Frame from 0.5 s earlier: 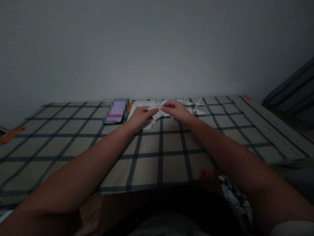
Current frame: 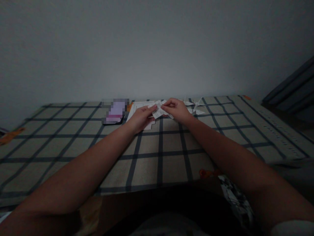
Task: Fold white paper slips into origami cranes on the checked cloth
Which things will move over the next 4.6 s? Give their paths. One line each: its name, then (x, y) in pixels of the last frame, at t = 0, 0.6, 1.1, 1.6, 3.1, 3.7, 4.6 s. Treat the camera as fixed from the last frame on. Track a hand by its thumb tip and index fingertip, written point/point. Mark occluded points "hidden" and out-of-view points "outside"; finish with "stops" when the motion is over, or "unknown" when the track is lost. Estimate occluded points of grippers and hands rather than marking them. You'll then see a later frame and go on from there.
left hand: (158, 106)/(160, 108) (157, 106)/(153, 111) (158, 107)/(157, 109) (157, 107)/(156, 109) (160, 110)/(160, 113) (156, 110)/(155, 112) (161, 111)/(161, 114)
right hand: (161, 108)/(164, 108) (161, 110)/(161, 111) (159, 113)/(160, 115) (160, 111)/(162, 113) (164, 101)/(167, 106) (160, 115)/(158, 113) (160, 112)/(161, 113)

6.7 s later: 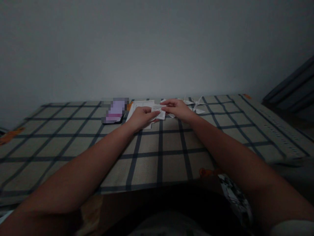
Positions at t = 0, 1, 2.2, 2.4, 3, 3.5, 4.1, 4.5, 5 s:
folded white paper slip: (158, 111) (159, 112) (155, 104) (157, 104) (155, 106) (153, 104) (153, 104) (154, 106) (155, 108)
right hand: (161, 109)/(160, 105) (161, 112)/(158, 104) (157, 111)/(159, 113) (157, 110)/(159, 114) (157, 111)/(161, 116) (158, 113)/(157, 113) (158, 109)/(158, 111) (158, 111)/(160, 114) (157, 111)/(162, 114)

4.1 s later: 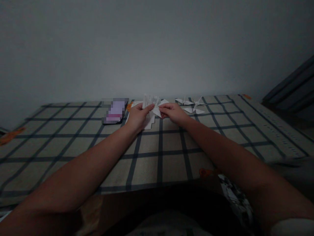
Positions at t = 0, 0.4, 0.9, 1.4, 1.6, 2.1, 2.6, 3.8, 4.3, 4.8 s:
folded white paper slip: (153, 104) (153, 106) (155, 108) (155, 106) (158, 109) (153, 109) (153, 110) (159, 113) stops
left hand: (155, 105)/(154, 105) (157, 107)/(155, 107) (156, 106)/(157, 106) (140, 95)/(154, 98) (154, 102)/(158, 107) (154, 106)/(155, 106) (153, 106)/(153, 106) (157, 110)/(159, 107) unknown
right hand: (158, 110)/(158, 112) (158, 111)/(160, 114) (157, 111)/(162, 114) (162, 108)/(160, 105) (166, 110)/(159, 107) (161, 116)/(155, 111) (160, 117)/(154, 112) (160, 111)/(165, 115) (158, 112)/(159, 110) (160, 109)/(159, 109)

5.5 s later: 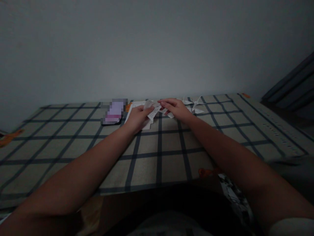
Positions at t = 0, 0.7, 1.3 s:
right hand: (161, 104)/(157, 105) (157, 112)/(158, 109) (157, 112)/(158, 110)

